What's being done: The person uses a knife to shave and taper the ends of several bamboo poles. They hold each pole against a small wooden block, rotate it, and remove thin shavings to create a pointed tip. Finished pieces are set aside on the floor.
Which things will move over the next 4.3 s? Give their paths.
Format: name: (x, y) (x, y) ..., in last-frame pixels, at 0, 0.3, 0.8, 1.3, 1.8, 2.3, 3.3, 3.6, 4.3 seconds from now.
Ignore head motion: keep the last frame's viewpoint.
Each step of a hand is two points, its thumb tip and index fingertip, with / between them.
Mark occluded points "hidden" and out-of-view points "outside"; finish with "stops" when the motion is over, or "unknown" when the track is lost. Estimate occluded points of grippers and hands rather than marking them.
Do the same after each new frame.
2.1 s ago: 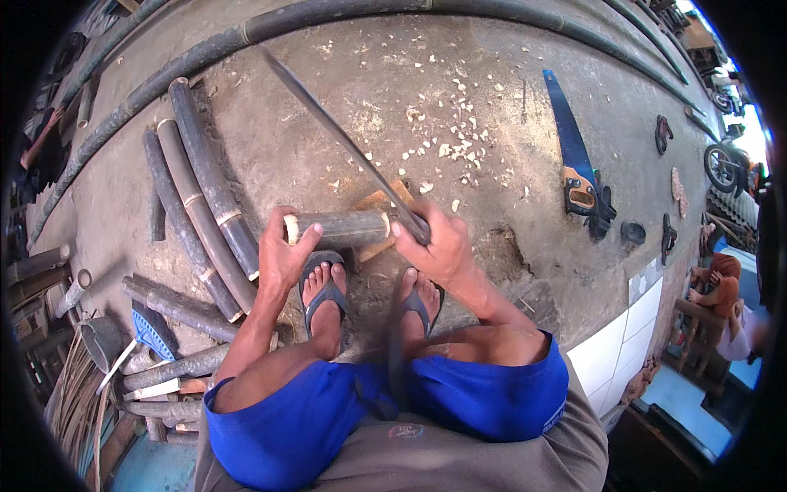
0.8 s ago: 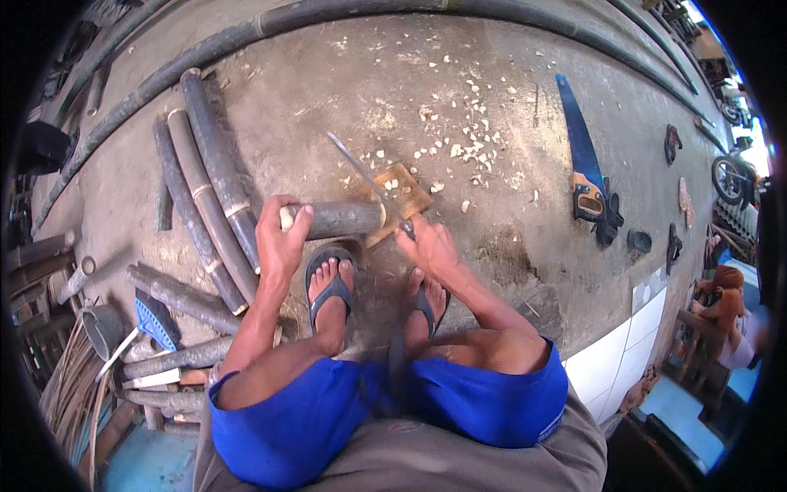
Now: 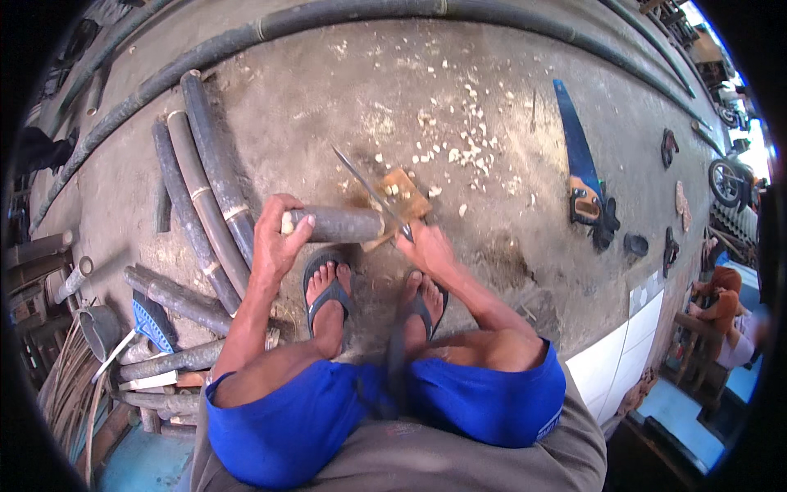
long machete knife: (374, 193) (387, 196) (344, 167) (341, 146) (383, 214) (360, 176) (349, 150) (364, 167) (396, 186)
short bamboo piece: (333, 224) (331, 226) (328, 224) (326, 229) (333, 231) (334, 222) (346, 222) (350, 229) (312, 260)
left hand: (309, 221)/(298, 208) (307, 224)/(297, 209) (304, 219)/(289, 207) (303, 230)/(289, 213) (309, 233)/(296, 212) (312, 222)/(296, 210) (326, 234)/(310, 213) (328, 249)/(315, 225) (302, 274)/(307, 267)
right hand: (398, 238)/(411, 232) (395, 243)/(411, 237) (384, 232)/(402, 225) (385, 227)/(401, 221) (391, 241)/(408, 235) (394, 229)/(407, 226) (397, 225)/(408, 216) (402, 226)/(417, 219) (417, 234)/(425, 238)

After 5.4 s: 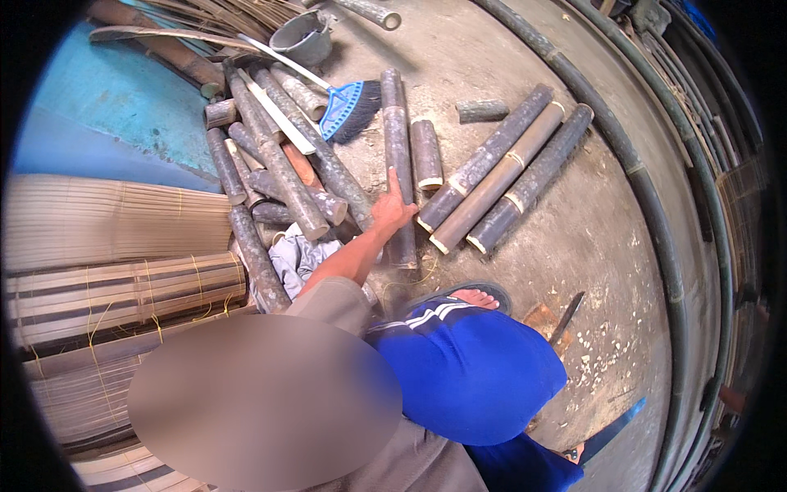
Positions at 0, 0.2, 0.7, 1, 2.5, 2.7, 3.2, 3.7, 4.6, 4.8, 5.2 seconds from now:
long machete knife: (566, 320) (562, 314) (564, 314) (568, 307) (559, 299) (567, 302) (563, 300) (560, 305) (553, 356) (550, 349) (576, 313)
long mottled bamboo piece: (397, 166) (388, 169) (398, 130) stops
thick dark bamboo piece: hidden hidden hidden hidden (361, 351) (373, 335) (360, 341) (313, 297) (565, 138) (564, 137) (584, 187)
left hand: (415, 210)/(385, 169) (400, 203)/(370, 173) (389, 232)/(381, 208) (380, 278)/(379, 257) (368, 362)/(346, 334) (376, 337)/(356, 322) (365, 334)/(341, 328) (283, 237)/(257, 213) (579, 143)/(567, 126) (570, 118)/(573, 118) (603, 146)/(595, 148)
right hand: (530, 359)/(527, 364) (525, 358)/(524, 360) (529, 355)/(526, 360) (528, 354)/(525, 360) (550, 342)/(555, 348) (556, 343)/(558, 350) (553, 344)/(554, 350) (548, 344)/(550, 349) (522, 359)/(511, 363) (526, 347)/(516, 348) (545, 330)/(536, 336)

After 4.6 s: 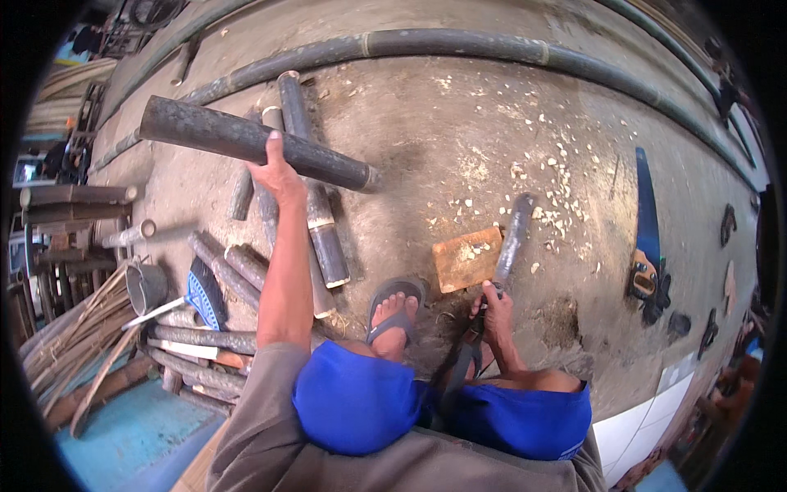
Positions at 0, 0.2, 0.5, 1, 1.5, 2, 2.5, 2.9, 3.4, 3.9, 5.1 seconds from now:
long machete knife: (512, 246) (500, 247) (481, 197) (482, 203) (474, 224) (432, 157) (419, 180) (467, 200) (427, 165) (402, 203) (456, 172)
thick dark bamboo piece: (264, 145) (267, 140) (314, 151) (365, 177) (375, 191) (367, 179) (366, 180) (364, 182) (356, 181) (371, 193) (370, 217)
left hand: (269, 136)/(259, 131) (245, 133)/(258, 117) (265, 121)/(283, 114) (377, 175)/(350, 133) (420, 193)/(382, 148) (396, 182)/(365, 144) (378, 172)/(344, 146) (374, 175)/(341, 146) (384, 183)/(348, 154) (396, 194)/(358, 154) (377, 238)/(347, 166)
right hand: (487, 283)/(484, 294) (476, 273)/(472, 281) (471, 246)/(474, 255) (484, 263)/(496, 262) (471, 245)/(485, 244) (462, 241)/(476, 234) (466, 246)/(479, 239) (465, 245)/(477, 244) (463, 251)/(479, 249) (469, 260)/(481, 253) (478, 250)/(492, 248)

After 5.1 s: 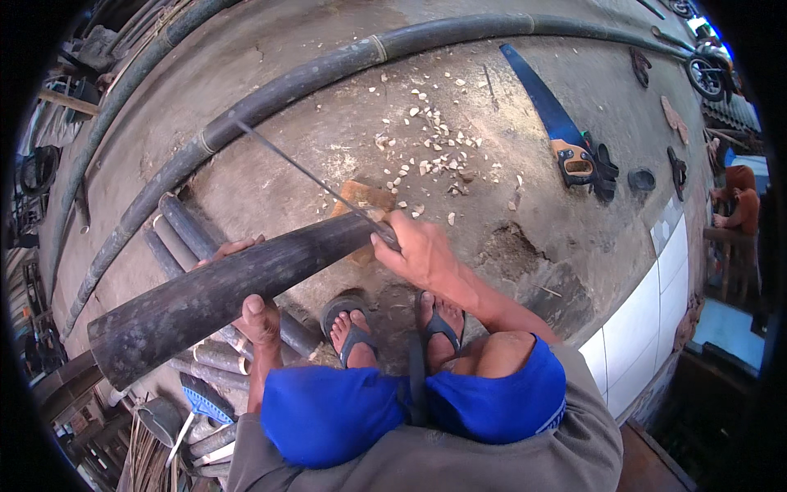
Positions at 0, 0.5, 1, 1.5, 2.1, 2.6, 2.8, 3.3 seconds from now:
long machete knife: (320, 183) (371, 208) (342, 179) (386, 216) (385, 216) (378, 227) (348, 198) (330, 183)
thick dark bamboo piece: (243, 283) (282, 281) (294, 280) (235, 248) (245, 243) (253, 245) (251, 250) (251, 254)
left hand: (254, 301)/(208, 250) (230, 318)/(244, 307) (296, 299)/(267, 284) (229, 252)/(242, 237) (187, 243)/(193, 228) (175, 238)/(172, 231) (173, 245)/(181, 237) (174, 253)/(188, 237)
right hand: (379, 241)/(395, 230) (406, 240)/(416, 234) (381, 212)/(383, 197) (414, 269)/(423, 270) (414, 264)/(428, 260) (396, 249)/(413, 241) (388, 250)/(404, 241) (385, 254)/(398, 239)

